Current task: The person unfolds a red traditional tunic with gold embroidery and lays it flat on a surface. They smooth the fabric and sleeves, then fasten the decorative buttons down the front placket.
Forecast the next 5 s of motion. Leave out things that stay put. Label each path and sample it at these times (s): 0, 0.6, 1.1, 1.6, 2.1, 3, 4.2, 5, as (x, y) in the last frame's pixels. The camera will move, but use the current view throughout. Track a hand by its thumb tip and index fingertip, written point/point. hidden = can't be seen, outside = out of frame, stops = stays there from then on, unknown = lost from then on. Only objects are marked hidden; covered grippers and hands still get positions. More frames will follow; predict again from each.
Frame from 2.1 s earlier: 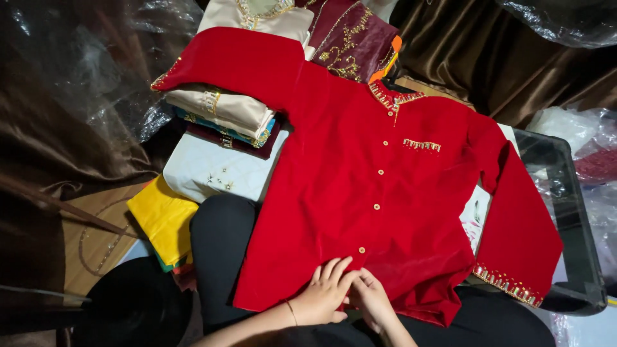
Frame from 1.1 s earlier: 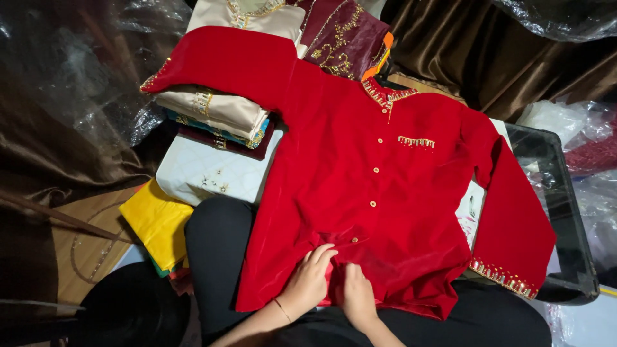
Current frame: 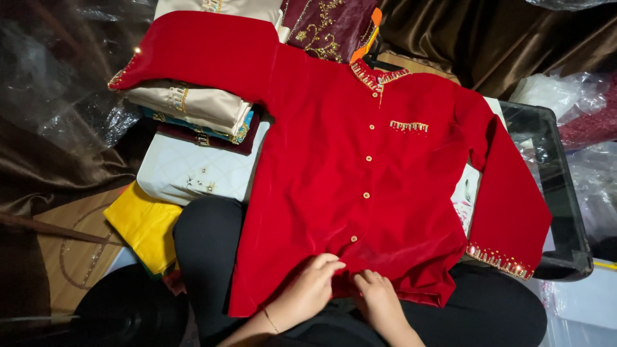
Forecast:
red tunic with gold embroidery: (368, 171) (369, 170) (366, 168) (367, 169) (365, 162) (358, 167) (354, 159) (356, 160)
left hand: (328, 281)/(343, 266) (326, 292)/(348, 267) (338, 301)/(356, 271) (335, 283)/(339, 278) (328, 284)/(337, 280) (239, 239)/(229, 223) (151, 55)/(109, 35) (163, 61)/(108, 39)
right hand: (359, 299)/(354, 277) (341, 277)/(343, 278) (349, 300)/(346, 282) (414, 293)/(414, 269) (453, 322)/(442, 318) (311, 150)/(315, 133) (303, 98)/(297, 69) (284, 112)/(288, 96)

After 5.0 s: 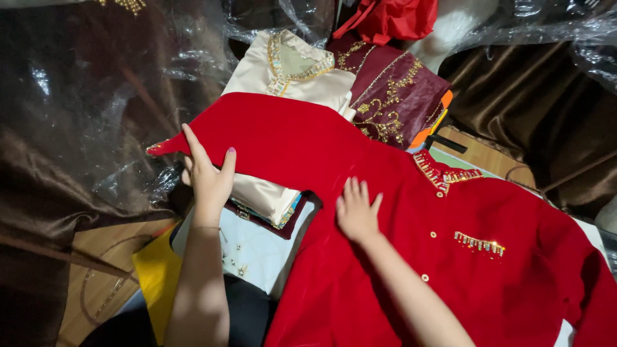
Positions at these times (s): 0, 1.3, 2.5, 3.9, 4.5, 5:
red tunic with gold embroidery: (420, 287) (419, 289) (423, 290) (418, 287) (412, 288) (412, 297)
left hand: (232, 149)/(185, 127) (281, 283)/(273, 288) outside (407, 259)/(405, 233) (427, 189)/(420, 167) (424, 151)/(414, 163)
right hand: (340, 200)/(347, 182) (310, 279)/(301, 253) (305, 302)/(299, 272) (411, 266)/(416, 243) (440, 216)/(445, 199) (483, 181)/(488, 175)

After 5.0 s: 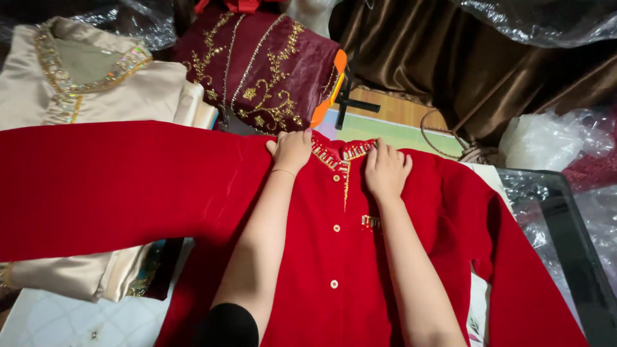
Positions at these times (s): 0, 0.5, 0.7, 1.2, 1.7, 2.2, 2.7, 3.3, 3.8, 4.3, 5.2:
left hand: (311, 130)/(308, 144) (319, 132)/(310, 130) (316, 127)/(306, 129) (314, 142)/(306, 133) (313, 141)/(308, 124) (326, 170)/(331, 160) (337, 161)/(333, 155) (322, 163)/(327, 142) (309, 206)/(303, 178) (266, 286)/(261, 250) (200, 321)/(211, 304)
right hand: (373, 150)/(378, 141) (377, 146)/(385, 141) (380, 144)/(388, 139) (368, 148)/(382, 140) (362, 156)/(363, 141) (352, 177)/(345, 150) (351, 174)/(351, 146) (353, 174)/(353, 147) (327, 206)/(326, 183) (316, 267)/(311, 239) (341, 278)/(343, 252)

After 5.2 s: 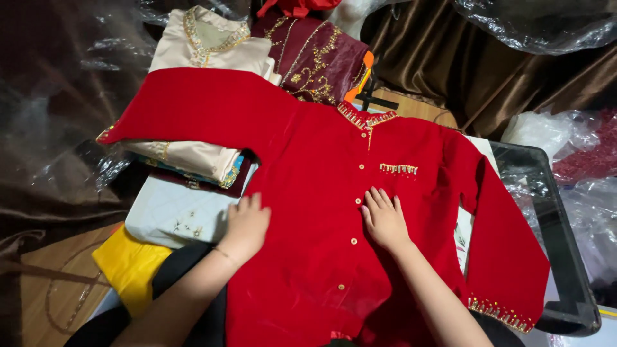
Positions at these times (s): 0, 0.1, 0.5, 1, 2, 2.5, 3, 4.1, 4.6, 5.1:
red tunic with gold embroidery: (357, 214) (357, 213) (354, 222) (353, 228) (352, 225) (354, 219) (354, 217) (368, 219) (359, 224) (352, 221)
left hand: (259, 223)/(265, 215) (288, 208)/(296, 198) (360, 148)/(364, 141) (360, 145)/(356, 144) (360, 148)/(361, 143) (385, 143)/(381, 141) (369, 164)/(367, 167) (384, 312)/(381, 275) unknown
right hand: (364, 208)/(366, 193) (366, 200)/(367, 184) (374, 164)/(370, 159) (366, 144)/(374, 145) (375, 157)/(374, 152) (374, 163)/(378, 159) (368, 166)/(378, 164) (380, 153)/(382, 150) (366, 156)/(371, 155) (351, 190)/(356, 173)

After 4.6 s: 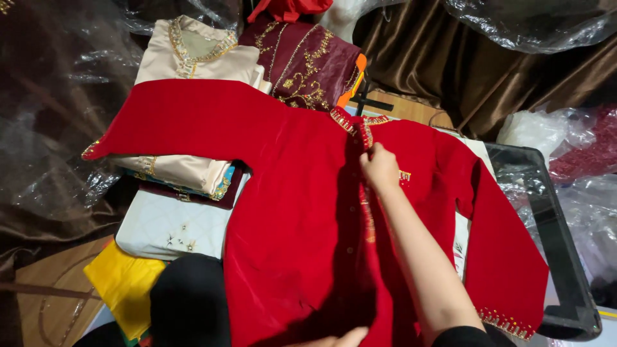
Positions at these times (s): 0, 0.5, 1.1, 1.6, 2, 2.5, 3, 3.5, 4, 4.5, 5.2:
red tunic with gold embroidery: (359, 224) (351, 220) (348, 229) stops
right hand: (364, 155)/(369, 154) (350, 189)/(355, 172) (352, 152)/(366, 152) (364, 150)/(368, 153) (366, 155)/(363, 154) (369, 156)/(363, 149) (361, 150)/(367, 152) (369, 150)/(370, 146) (368, 147)/(369, 145) (364, 147)/(364, 144) (362, 146)/(362, 143)

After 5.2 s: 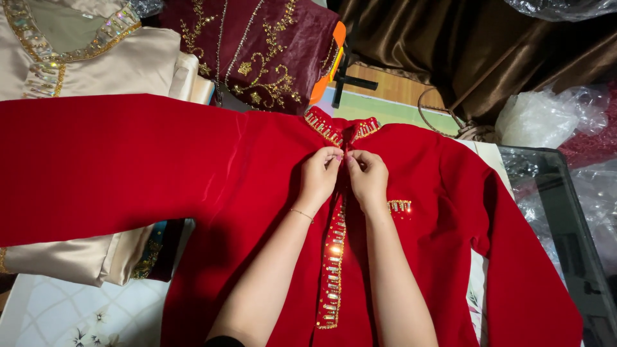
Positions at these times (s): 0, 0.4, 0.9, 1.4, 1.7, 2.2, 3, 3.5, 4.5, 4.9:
left hand: (339, 158)/(342, 153) (349, 158)/(344, 153) (347, 165)/(341, 154) (341, 159)/(343, 152) (341, 159)/(342, 152) (340, 159)/(339, 153) (339, 158)/(337, 155) (339, 158)/(337, 155) (336, 167)/(327, 138) (336, 166)/(326, 139)
right hand: (347, 161)/(347, 157) (343, 160)/(346, 159) (353, 168)/(342, 160) (353, 166)/(345, 160) (347, 164)/(346, 160) (344, 164)/(346, 159) (346, 165)/(348, 161) (347, 158)/(349, 160) (349, 194)/(348, 166) (357, 217)/(353, 194)

